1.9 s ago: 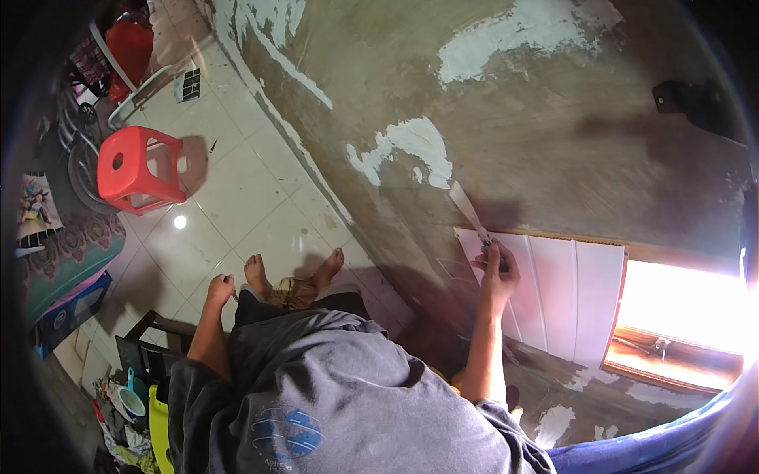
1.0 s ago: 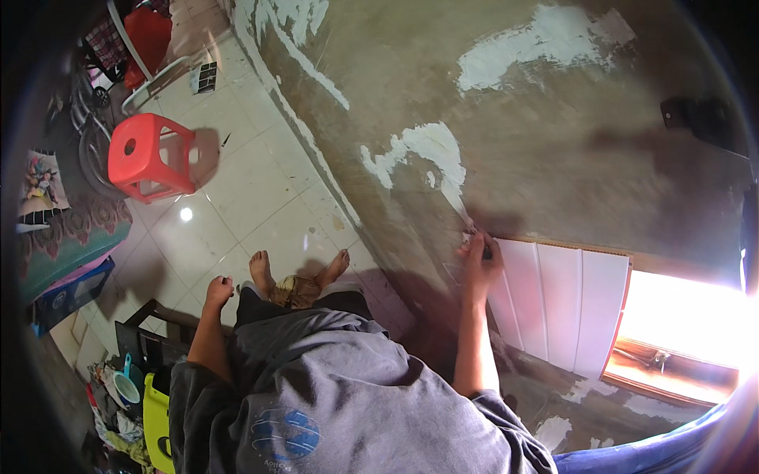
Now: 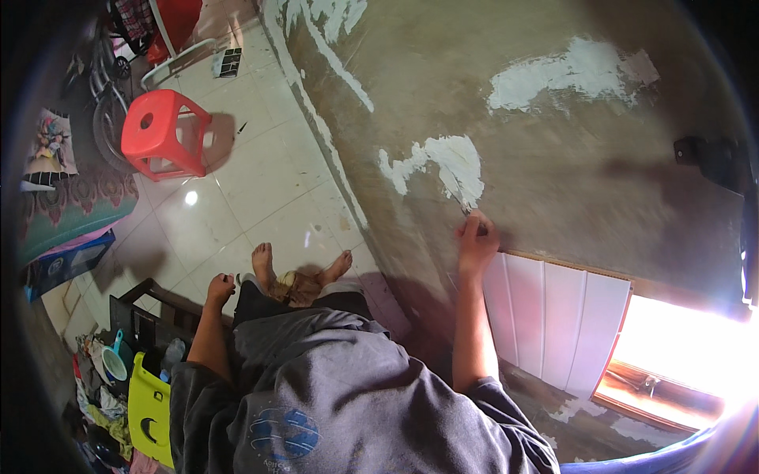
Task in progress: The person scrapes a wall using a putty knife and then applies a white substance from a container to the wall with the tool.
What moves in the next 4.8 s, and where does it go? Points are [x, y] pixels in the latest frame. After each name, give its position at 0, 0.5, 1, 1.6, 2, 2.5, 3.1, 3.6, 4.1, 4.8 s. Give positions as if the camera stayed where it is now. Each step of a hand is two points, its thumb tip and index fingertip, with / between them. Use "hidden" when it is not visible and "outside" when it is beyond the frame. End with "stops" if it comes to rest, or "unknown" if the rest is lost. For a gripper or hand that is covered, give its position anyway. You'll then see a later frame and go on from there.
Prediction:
metal putty knife with dark handle: [464, 205] [445, 189] [444, 177] [457, 170] [448, 168] [441, 175] [449, 186] [431, 185] [439, 191] [479, 225]
right hand: [474, 215]/[471, 217] [455, 195]/[453, 194] [451, 186]/[449, 186] [467, 177]/[468, 175] [460, 174]/[460, 174] [451, 184]/[452, 184] [458, 196]/[460, 196] [439, 193]/[441, 192] [448, 201]/[451, 197] [492, 247]/[492, 242]

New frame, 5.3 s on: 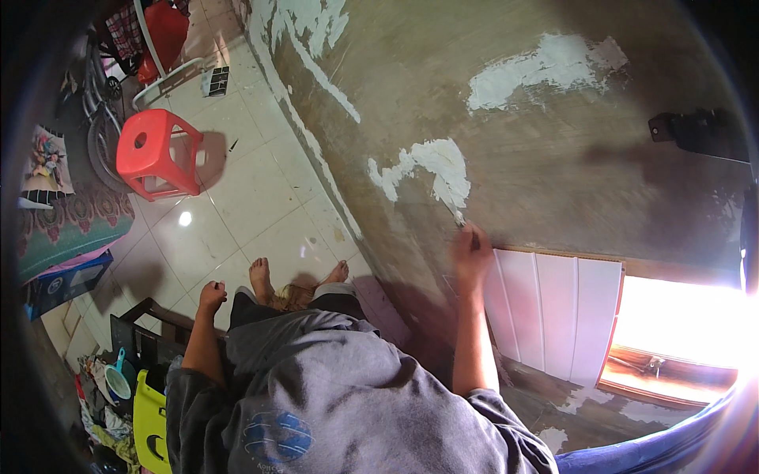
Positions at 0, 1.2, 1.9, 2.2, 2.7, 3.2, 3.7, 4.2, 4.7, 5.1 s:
metal putty knife with dark handle: [457, 214] [475, 210] [483, 205] [471, 186] [459, 171] [471, 183] [446, 178] [480, 198] [462, 183] [438, 174]
right hand: [467, 230]/[468, 228] [487, 226]/[481, 224] [495, 222]/[490, 220] [483, 202]/[480, 201] [471, 182]/[470, 182] [486, 193]/[485, 194] [457, 181]/[457, 178] [494, 213]/[493, 214] [473, 191]/[475, 189] [451, 181]/[450, 180]

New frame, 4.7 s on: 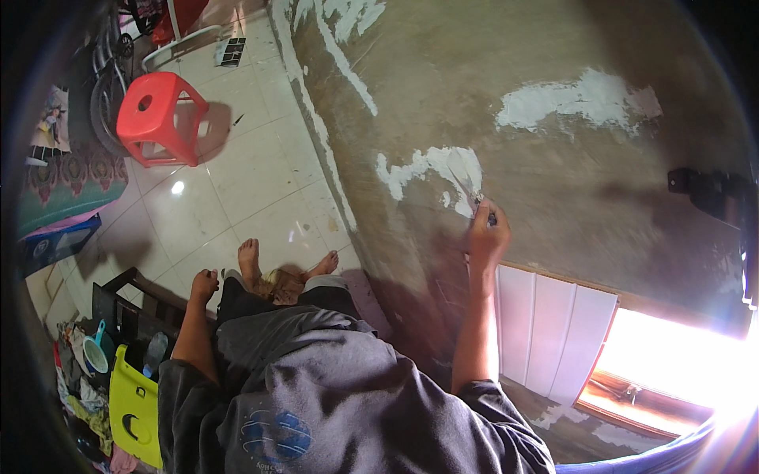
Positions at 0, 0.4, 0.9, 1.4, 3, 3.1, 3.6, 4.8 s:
metal putty knife with dark handle: [476, 194] [453, 182] [439, 173] [431, 173] [449, 208] [469, 227] [481, 234] [462, 231]
left hand: [215, 269]/[214, 278] [214, 269]/[213, 277] [216, 264]/[216, 273] [213, 270]/[212, 278] [211, 270]/[211, 280] [213, 267]/[213, 276] [218, 251]/[215, 260] [220, 251]/[217, 260]
right hand: [486, 205]/[487, 203] [466, 191]/[464, 189] [448, 178]/[450, 177] [440, 181]/[442, 181] [457, 222]/[459, 219] [477, 246]/[479, 244] [490, 253]/[494, 249] [468, 249]/[473, 245]

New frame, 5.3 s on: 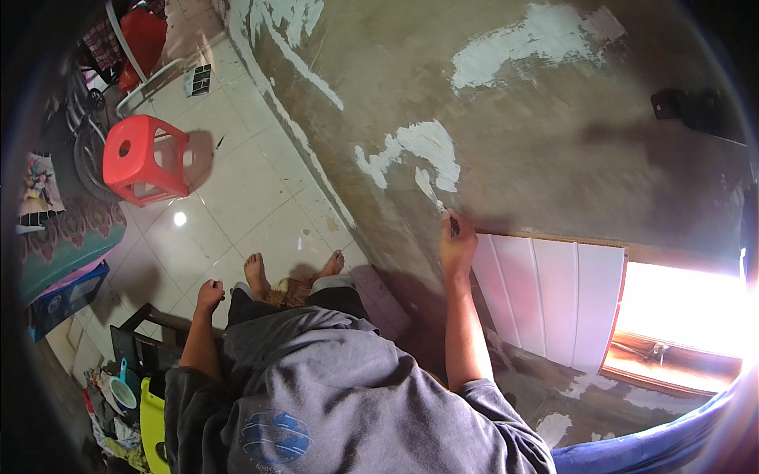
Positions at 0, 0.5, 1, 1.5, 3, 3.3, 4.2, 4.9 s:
metal putty knife with dark handle: [438, 204] [484, 231] [453, 209] [447, 192] [472, 194] [481, 206] [475, 191] [452, 172]
right hand: [447, 218]/[453, 213] [497, 250]/[500, 244] [464, 227]/[469, 222] [455, 205]/[459, 202] [482, 215]/[483, 214] [491, 228]/[492, 225] [492, 207]/[493, 206] [465, 185]/[467, 185]

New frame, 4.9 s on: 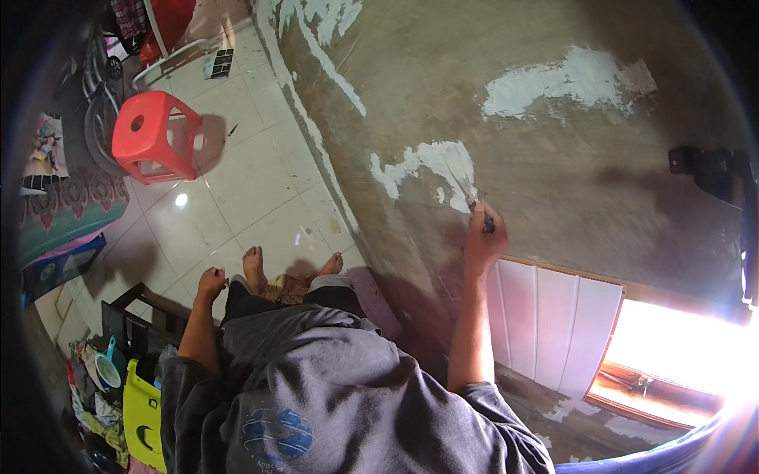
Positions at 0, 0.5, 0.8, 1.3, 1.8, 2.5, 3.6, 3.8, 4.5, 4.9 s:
metal putty knife with dark handle: [471, 194] [484, 215] [478, 208] [454, 185] [493, 207] [426, 172] [455, 174] [463, 180] [455, 194] [444, 192]
right hand: [482, 208]/[484, 208] [495, 233]/[496, 230] [489, 225]/[489, 225] [462, 193]/[464, 190] [505, 227]/[506, 223] [430, 182]/[434, 179] [464, 186]/[467, 184] [468, 193]/[470, 191] [457, 209]/[462, 202] [445, 207]/[448, 203]

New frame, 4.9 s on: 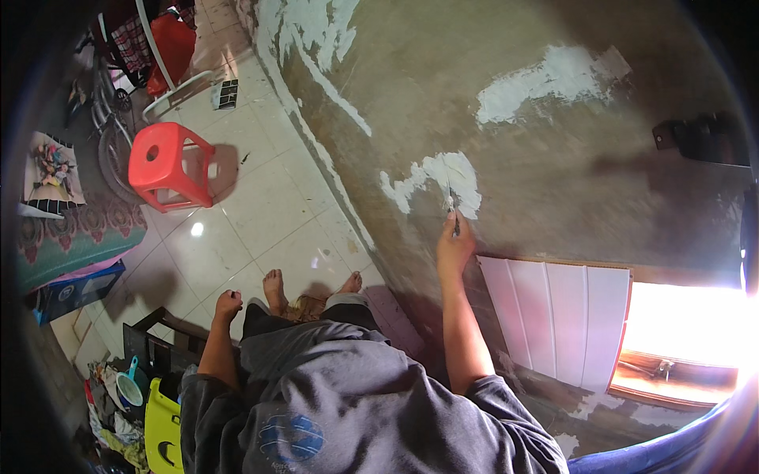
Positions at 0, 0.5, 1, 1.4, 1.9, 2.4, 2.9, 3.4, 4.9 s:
metal putty knife with dark handle: [451, 201] [446, 199] [442, 198] [442, 201] [437, 201] [473, 193] [488, 174] [459, 168] [401, 211]
right hand: [453, 216]/[455, 212] [449, 215]/[452, 210] [445, 211]/[449, 206] [445, 217]/[448, 211] [440, 214]/[444, 211] [484, 210]/[486, 206] [504, 188]/[505, 184] [472, 177]/[474, 176] [403, 229]/[403, 221]

